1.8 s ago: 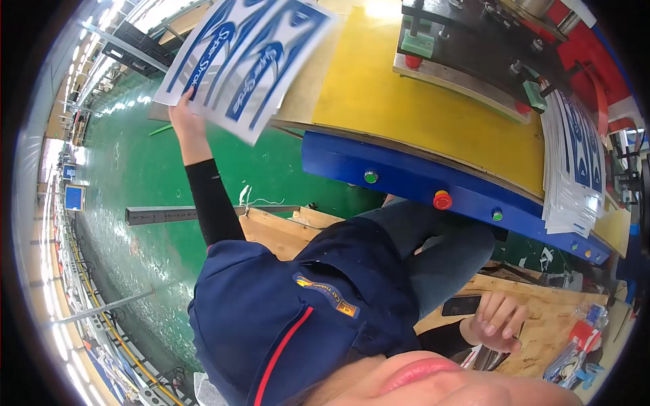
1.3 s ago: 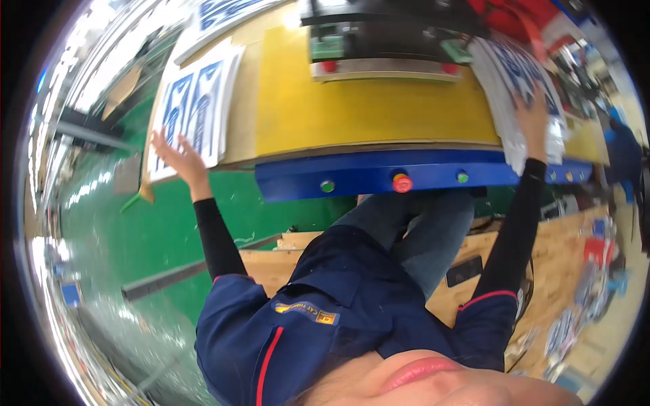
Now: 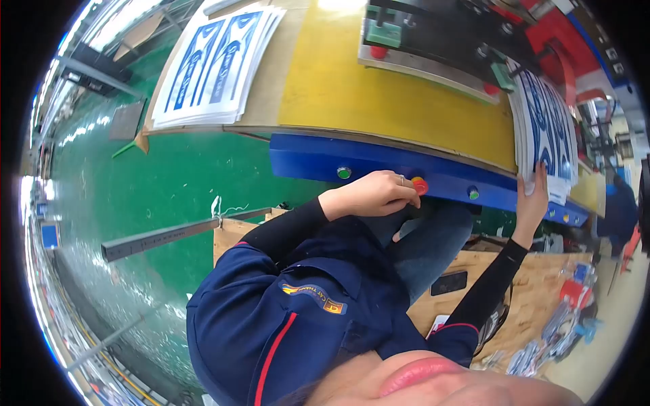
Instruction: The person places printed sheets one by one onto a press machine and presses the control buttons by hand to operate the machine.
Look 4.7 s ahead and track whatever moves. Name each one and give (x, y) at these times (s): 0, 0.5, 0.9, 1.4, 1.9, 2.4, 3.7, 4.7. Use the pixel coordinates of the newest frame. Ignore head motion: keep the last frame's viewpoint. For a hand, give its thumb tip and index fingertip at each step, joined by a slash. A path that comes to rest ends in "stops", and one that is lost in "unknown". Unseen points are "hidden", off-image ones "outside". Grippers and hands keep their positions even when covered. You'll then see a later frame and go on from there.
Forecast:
blue and white printed sheet: (549, 127) (546, 139) (374, 217) (521, 231) (503, 288) (503, 289) (493, 283) (487, 275)
left hand: (403, 203)/(414, 206) (411, 216)/(420, 216) (404, 183)/(430, 198) (417, 155)/(462, 182) (447, 251)/(463, 228) (444, 253)/(462, 229) (435, 245)/(449, 229) (415, 243)/(437, 215)
right hand: (527, 176)/(538, 161) (536, 192)/(538, 188) (407, 210)/(416, 162) (530, 262)/(544, 245) (499, 312)/(511, 308) (499, 321)/(511, 312) (495, 314)/(506, 305) (492, 310)/(502, 300)

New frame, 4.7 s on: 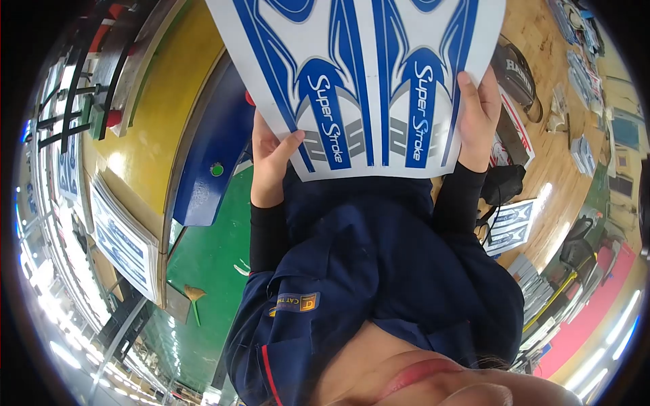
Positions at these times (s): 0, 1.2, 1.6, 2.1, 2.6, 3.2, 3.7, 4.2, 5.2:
blue and white printed sheet: (368, 61) (371, 66) (371, 75) (370, 77) (248, 101) (184, 44) (155, 70) (159, 63) (160, 69)
left hand: (297, 134)/(278, 92) (277, 128)/(284, 83) (281, 125)/(287, 84) (285, 129)/(296, 92) (198, 145)/(201, 134) (170, 165)/(186, 163) (150, 152)/(142, 141) (152, 142)/(142, 129) (155, 142)/(140, 131)
right hand: (464, 73)/(461, 49) (455, 69)/(454, 49) (449, 66)/(446, 48) (449, 68)/(447, 50) (374, 38)/(335, 56) outside (226, 15)/(219, 5) outside outside

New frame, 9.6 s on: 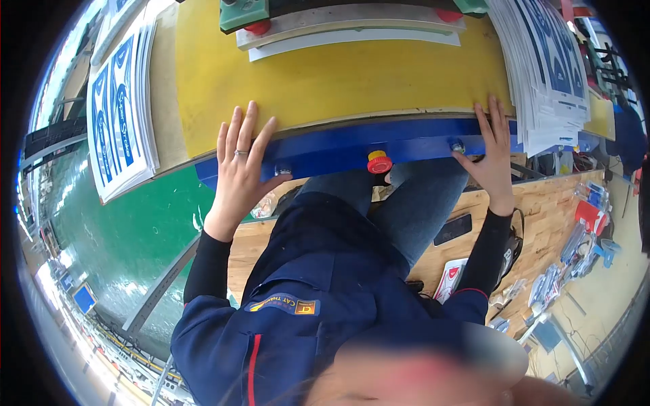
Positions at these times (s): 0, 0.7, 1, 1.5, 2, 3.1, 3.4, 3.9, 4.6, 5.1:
blue and white printed sheet: (353, 38) (353, 38) (353, 38) (353, 38) (353, 38) (353, 38) (353, 38) (357, 34) (348, 46) (202, 122)
left hand: (280, 175)/(273, 118) (266, 161)/(256, 118) (193, 109)/(191, 100) (194, 110)/(194, 103) (192, 112)/(195, 105) (194, 111)/(196, 106) (209, 108)/(211, 98) (261, 89)/(252, 64) (286, 124)/(280, 102) (149, 150)/(161, 154)
right hand: (459, 147)/(474, 103) (481, 159)/(491, 137) (466, 164)/(478, 153) (460, 170)/(467, 158) (459, 168)/(463, 156) (457, 166)/(464, 154) (457, 170)/(464, 157) stops

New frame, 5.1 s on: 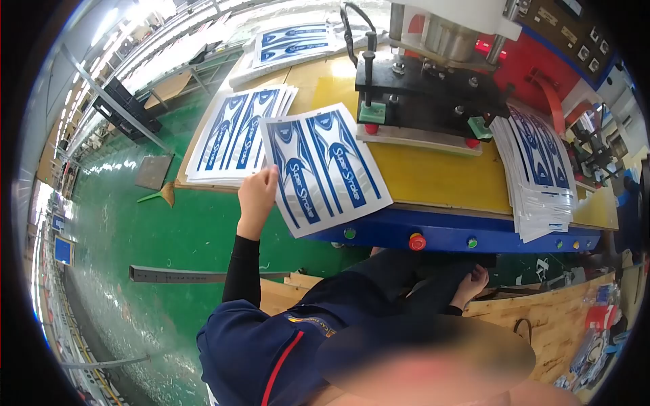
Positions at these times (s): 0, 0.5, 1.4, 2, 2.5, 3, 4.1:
blue and white printed sheet: (321, 168) (285, 127) (244, 134) stops
blue and white printed sheet: (541, 159) (541, 159) (540, 163) (543, 191) (506, 190) (349, 192) (370, 201)
left hand: (273, 165)/(272, 176) (234, 138)/(235, 134) (255, 165)/(256, 150) (346, 194)/(361, 189) (414, 265)/(432, 236) (295, 166)/(296, 154) (384, 212)/(387, 182)
right hand: (471, 275)/(478, 265) (473, 275)/(478, 265) (528, 215)/(542, 206) (523, 198)/(527, 186) (478, 223)/(479, 223) (454, 339)/(465, 338) (457, 345)/(460, 345)

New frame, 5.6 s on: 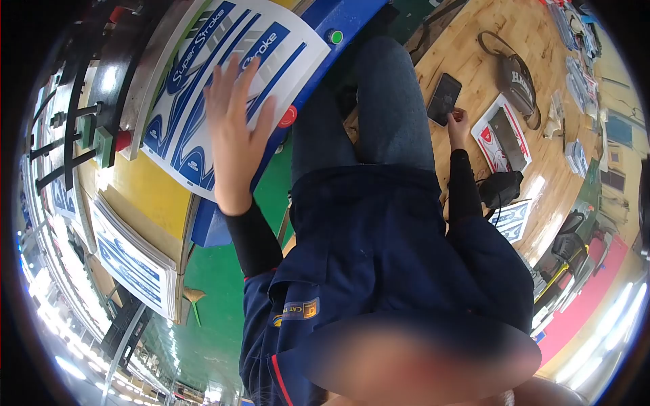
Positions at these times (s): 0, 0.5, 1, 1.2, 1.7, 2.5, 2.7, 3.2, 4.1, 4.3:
blue and white printed sheet: (229, 89) (229, 93) (228, 88) (228, 86) (213, 78) (180, 92) (180, 95) (181, 84) stops
left hand: (269, 95)/(258, 62) (180, 189)/(168, 175) (198, 167)/(190, 153) (250, 131)/(243, 105) (241, 105)/(225, 81) (193, 146)/(188, 129) (159, 185)/(151, 173) (171, 173)/(156, 160) stops
right hand: (450, 111)/(453, 110) (454, 107)/(454, 110) (455, 106)/(455, 110) (456, 105)/(454, 110) (452, 107)/(453, 109) (436, 64)/(436, 62) outside outside outside outside

